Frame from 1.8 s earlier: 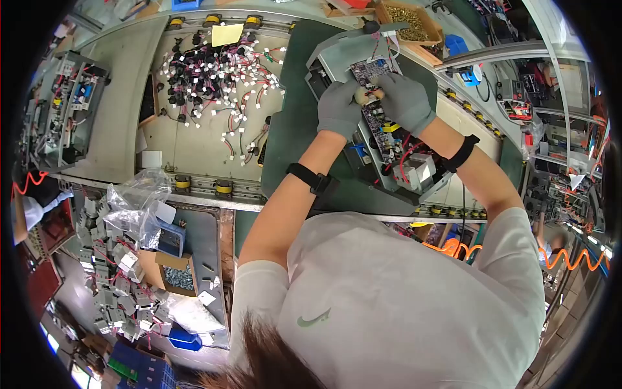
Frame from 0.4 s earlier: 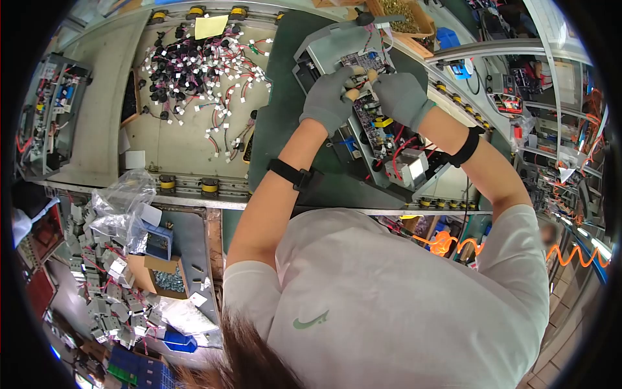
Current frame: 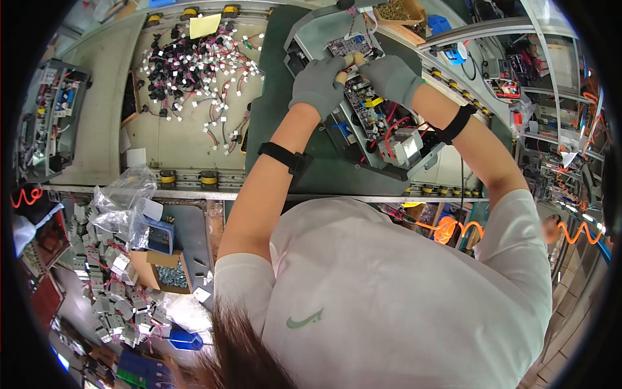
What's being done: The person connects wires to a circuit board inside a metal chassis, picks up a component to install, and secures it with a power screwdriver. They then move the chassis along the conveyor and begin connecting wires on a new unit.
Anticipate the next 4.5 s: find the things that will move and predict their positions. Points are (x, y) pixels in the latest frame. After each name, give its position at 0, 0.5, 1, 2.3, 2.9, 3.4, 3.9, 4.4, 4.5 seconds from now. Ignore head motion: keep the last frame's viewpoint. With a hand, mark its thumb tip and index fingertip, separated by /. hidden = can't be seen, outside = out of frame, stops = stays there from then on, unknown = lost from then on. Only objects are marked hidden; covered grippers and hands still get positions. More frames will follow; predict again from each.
open grey metal chassis with circuit boards: (362, 99) (368, 87) (370, 88) (438, 132) (428, 126) (412, 112) (401, 102) (400, 98) (393, 100)
dark green conveyor pallet: (328, 117) (328, 117) (328, 117) (401, 139) (394, 135) (369, 125) (364, 115) (365, 113) (360, 116)
bunch of wires with white connectors: hidden hidden hidden hidden hidden (270, 80) (276, 101) (380, 134) (385, 144)
left hand: (340, 75)/(345, 63) (339, 77)/(345, 60) (348, 82)/(355, 65) (215, 120)/(207, 112) (264, 87)/(267, 78) (277, 86)/(268, 83) (278, 88)/(279, 95) (379, 138)/(381, 122) (386, 148)/(388, 131)
right hand: (375, 78)/(370, 69) (443, 126)/(450, 105) (425, 151)/(450, 142) (482, 168)/(490, 162) (475, 164)/(484, 158) (464, 160)/(469, 149) (453, 158)/(458, 147) (451, 159)/(464, 145) (460, 157)/(484, 136)

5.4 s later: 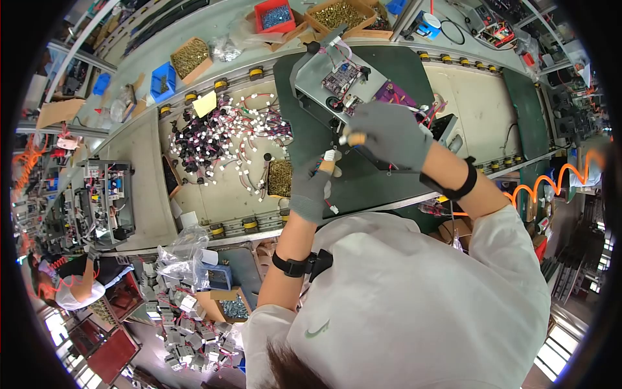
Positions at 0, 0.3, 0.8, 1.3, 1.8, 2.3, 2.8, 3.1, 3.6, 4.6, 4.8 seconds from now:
bunch of wires with white connectors: (328, 167) (314, 171) (310, 174) (303, 182) (304, 181) (305, 178) (296, 185) (303, 182) (313, 174) (336, 174) (336, 177)
red and blue wire with white connectors: (343, 139) (353, 106) (353, 98) (351, 98) (352, 98) (350, 98) (381, 78) (388, 90) (382, 96) (377, 99) (377, 99)
left hand: (332, 165)/(336, 157) (311, 166)/(317, 159) (307, 172)/(314, 167) (300, 178)/(307, 176) (301, 177)/(307, 175) (302, 176)/(308, 173) (295, 182)/(301, 181) (303, 179)/(308, 179) (314, 171)/(319, 172) (336, 171)/(340, 174) (336, 174)/(340, 177)
right hand: (363, 137)/(352, 132) (369, 101)/(359, 99) (364, 93)/(360, 90) (360, 92)/(359, 91) (358, 91)/(356, 88) (355, 83)/(351, 79) (414, 72)/(408, 71) (425, 92)/(417, 92) (419, 104)/(411, 103) (415, 104)/(411, 102) (414, 107)/(412, 102)

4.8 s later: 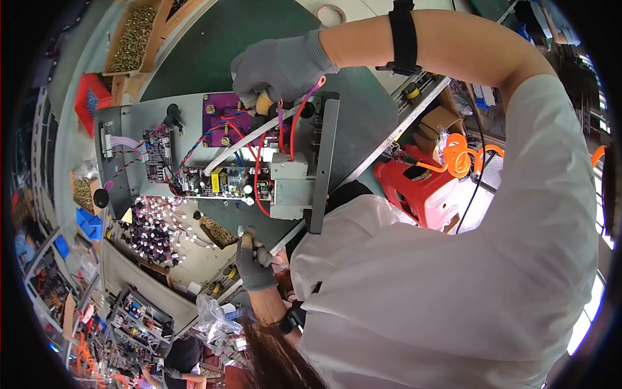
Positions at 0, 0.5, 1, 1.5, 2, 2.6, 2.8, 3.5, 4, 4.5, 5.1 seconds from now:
bunch of wires with white connectors: (247, 237) (248, 237) (251, 236) (248, 231) (240, 262) (199, 266) (231, 279) (210, 271) hidden hidden hidden
red and blue wire with white connectors: (214, 130) (216, 139) (205, 137) (208, 138) (194, 143) stops
left hand: (244, 236)/(251, 231) (246, 234)/(252, 228) (248, 232)/(256, 228) (247, 228)/(254, 221) (222, 252)/(237, 238) (206, 286)/(202, 262) (214, 284)/(222, 270) (217, 286)/(202, 277) (225, 274)/(214, 261) (227, 269)/(218, 257) (222, 281)/(214, 267)
right hand: (265, 103)/(257, 98) (274, 98)/(261, 100) (269, 94)/(253, 95) (261, 105)/(257, 105) (192, 102)/(191, 93) (215, 262)/(202, 249) (240, 260)/(228, 264) (212, 262)/(207, 264) (179, 179)/(180, 179) (177, 181)/(174, 172) (168, 184)/(164, 175)

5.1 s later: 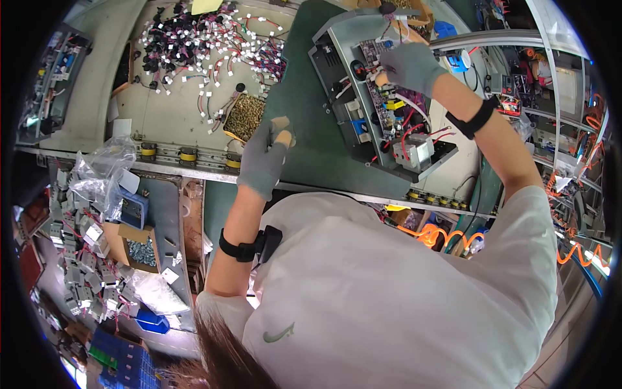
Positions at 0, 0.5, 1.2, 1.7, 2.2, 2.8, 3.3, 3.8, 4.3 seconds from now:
bunch of wires with white connectors: hidden hidden hidden hidden hidden (334, 134) (355, 151) (361, 143) (417, 130)
left hand: (286, 137)/(285, 122) (276, 141)/(278, 129) (274, 140)/(276, 130) (275, 139)/(277, 128) (276, 131)/(279, 122) (325, 106)/(321, 75) (349, 148)/(349, 132) (351, 147)/(348, 128) (358, 130)/(359, 122)
right hand: (395, 71)/(395, 66) (398, 60)/(395, 53) (404, 64)/(393, 54) (395, 63)/(392, 55) (397, 67)/(395, 62) (346, 150)/(334, 139) (367, 171)/(364, 166) (378, 154)/(383, 143) (426, 131)/(425, 128)

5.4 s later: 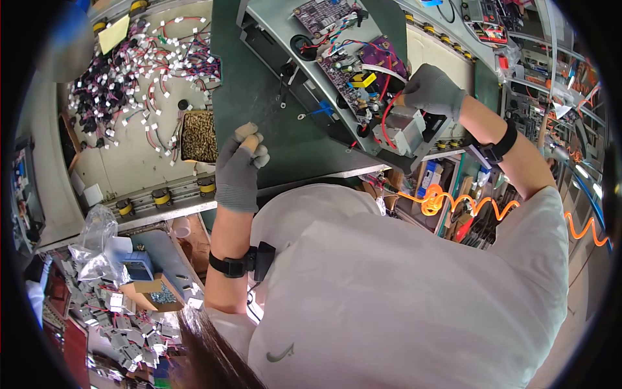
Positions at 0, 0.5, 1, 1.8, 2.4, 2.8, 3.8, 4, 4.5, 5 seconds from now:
bunch of wires with white connectors: (397, 99) (394, 101) (395, 99) (393, 100) (394, 106) (389, 109) (387, 110) (392, 108) (392, 108) (387, 103)
left hand: (250, 137)/(253, 125) (237, 141)/(240, 129) (231, 140)/(233, 129) (220, 144)/(222, 134) (226, 148)/(229, 137) (248, 141)/(248, 130) (384, 140)/(376, 130) (389, 144)/(384, 123) (393, 150)/(390, 120) (384, 156)/(388, 123)
right hand: (407, 100)/(410, 101) (404, 100)/(408, 101) (406, 97)/(408, 99) (406, 92)/(410, 87) (406, 111)/(399, 101) (405, 109)/(396, 106) (400, 113)/(406, 109) (404, 102)/(399, 79) (408, 103)/(404, 99) (396, 103)/(391, 99)

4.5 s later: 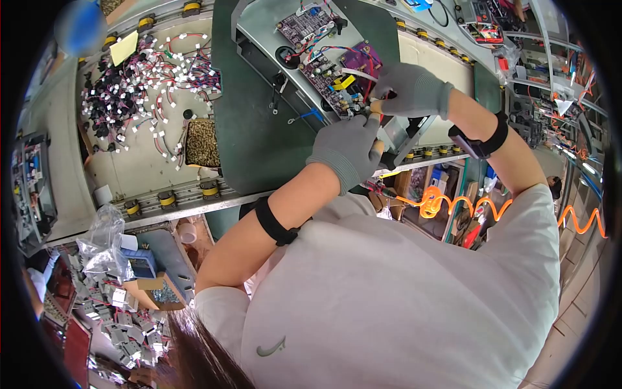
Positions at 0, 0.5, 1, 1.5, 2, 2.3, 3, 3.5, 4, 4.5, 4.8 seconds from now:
open grey metal chassis with circuit boards: (328, 76) (328, 76) (328, 76) (328, 76) (328, 76) (328, 76) (335, 65) (338, 81) (337, 78) (314, 65) (298, 63)
left hand: (374, 146)/(371, 118) (366, 153)/(369, 122) (365, 158)/(365, 127) (366, 159)/(365, 127) (364, 160)/(366, 127) (366, 160)/(366, 128) (274, 86)/(273, 72) (273, 88)/(277, 85) (289, 62)/(303, 72) (261, 20)/(279, 26) (255, 16)/(274, 32)
right hand: (387, 101)/(385, 97) (379, 103)/(375, 100) (374, 102)/(376, 102) (374, 101)/(378, 101) (376, 105)/(376, 100) (373, 102)/(373, 91) (400, 142)/(418, 112) (414, 158)/(414, 149) (440, 71)/(431, 60) (395, 10)/(388, 7) (374, 20)/(369, 17)

